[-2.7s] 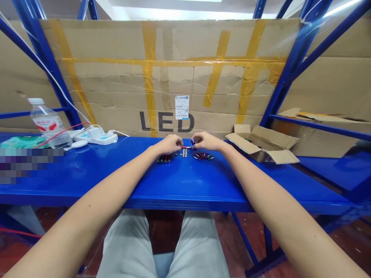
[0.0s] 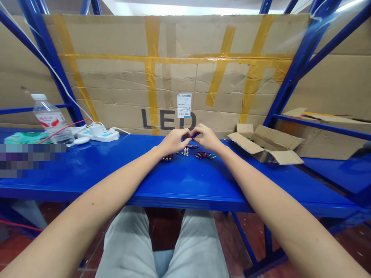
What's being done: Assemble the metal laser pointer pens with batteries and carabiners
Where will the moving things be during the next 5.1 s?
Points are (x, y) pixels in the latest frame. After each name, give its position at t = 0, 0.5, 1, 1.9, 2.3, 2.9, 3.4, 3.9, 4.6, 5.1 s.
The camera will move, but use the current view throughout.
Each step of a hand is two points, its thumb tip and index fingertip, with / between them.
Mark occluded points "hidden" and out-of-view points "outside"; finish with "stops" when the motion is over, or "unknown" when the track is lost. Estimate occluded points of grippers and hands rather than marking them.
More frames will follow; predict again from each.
left hand: (190, 139)/(190, 139) (185, 139)/(194, 136) (186, 138)/(193, 138) (186, 137)/(194, 136) (188, 136)/(194, 137) (189, 137)/(195, 138) (186, 133)/(192, 133) (189, 140)/(201, 136) (185, 133)/(193, 130) (178, 151)/(181, 150)

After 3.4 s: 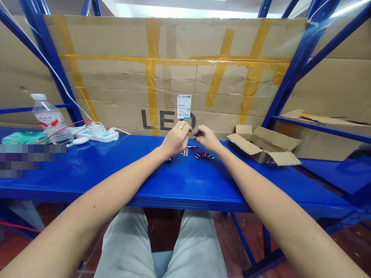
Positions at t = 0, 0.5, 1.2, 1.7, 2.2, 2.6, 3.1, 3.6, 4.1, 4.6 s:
left hand: (186, 133)/(192, 133) (189, 140)/(200, 137) (185, 133)/(193, 131) (178, 151)/(181, 151) (179, 153)/(182, 155) (179, 154)/(183, 154) (179, 149)/(181, 151) (188, 137)/(191, 139) (181, 149)/(183, 151) (178, 152)/(180, 153)
right hand: (195, 138)/(196, 136) (193, 138)/(195, 136) (193, 139)/(194, 137) (193, 143)/(195, 140) (194, 148)/(194, 146) (193, 148)/(194, 146) (193, 148)/(194, 145) (189, 146)/(189, 144) (196, 144)/(192, 143) (196, 145)/(192, 144)

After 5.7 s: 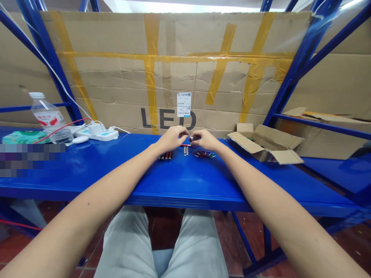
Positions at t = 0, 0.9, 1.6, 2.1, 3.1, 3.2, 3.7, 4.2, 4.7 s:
pointer end cap with carabiner: hidden hidden (166, 145) (168, 144) (185, 134) stops
left hand: (185, 136)/(188, 137) (175, 145)/(173, 145) (165, 147)/(166, 147) (165, 146)/(169, 147) (187, 135)/(187, 134) (186, 136)/(186, 135) (185, 138)/(186, 138) (187, 133)/(188, 132) (189, 134)/(185, 136)
right hand: (192, 144)/(191, 142) (188, 140)/(188, 141) (188, 141)/(187, 142) (188, 143)/(186, 142) (190, 136)/(192, 134) (190, 136)/(192, 136) (190, 137)/(188, 141) (188, 136)/(194, 134) (189, 135)/(187, 133)

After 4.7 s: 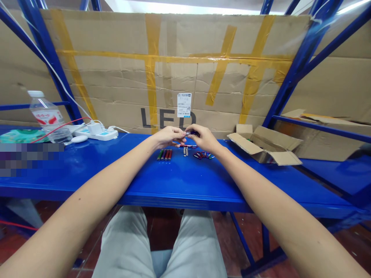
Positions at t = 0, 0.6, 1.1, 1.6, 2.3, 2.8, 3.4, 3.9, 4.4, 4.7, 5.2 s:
purple laser pointer barrel: (191, 133) (190, 136) (189, 138) (192, 136) (193, 137) (191, 139) (195, 142) (196, 142) (193, 138) stops
pointer end cap with carabiner: (184, 135) (185, 137) (186, 138) (187, 138) (187, 138) (188, 137) (190, 141) (190, 139) stops
left hand: (189, 135)/(185, 137) (189, 136)/(183, 142) (186, 139)/(185, 143) (184, 138)/(185, 142) (187, 139)/(182, 144) (186, 138)/(187, 141) (184, 139)/(187, 141) (185, 139)/(185, 140) (186, 140)/(185, 143) (191, 136)/(183, 144) (187, 139)/(187, 143)
right hand: (189, 136)/(187, 134) (189, 137)/(188, 139) (189, 139)/(189, 142) (188, 142)/(191, 140) (188, 141)/(193, 138) (190, 138)/(191, 144) (191, 142)/(193, 145) (191, 139)/(194, 143) (188, 143)/(190, 139) stops

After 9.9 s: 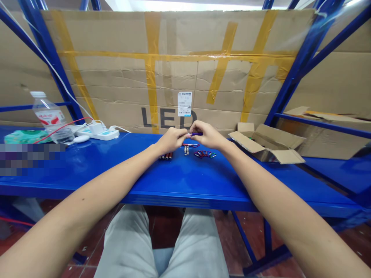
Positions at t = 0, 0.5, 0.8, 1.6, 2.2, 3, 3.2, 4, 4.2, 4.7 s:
right hand: (190, 138)/(192, 133) (192, 136)/(193, 137) (190, 136)/(196, 140) (192, 134)/(191, 138) (190, 137)/(194, 136) (192, 140)/(192, 137) (190, 140)/(193, 135) (192, 138)/(196, 144) stops

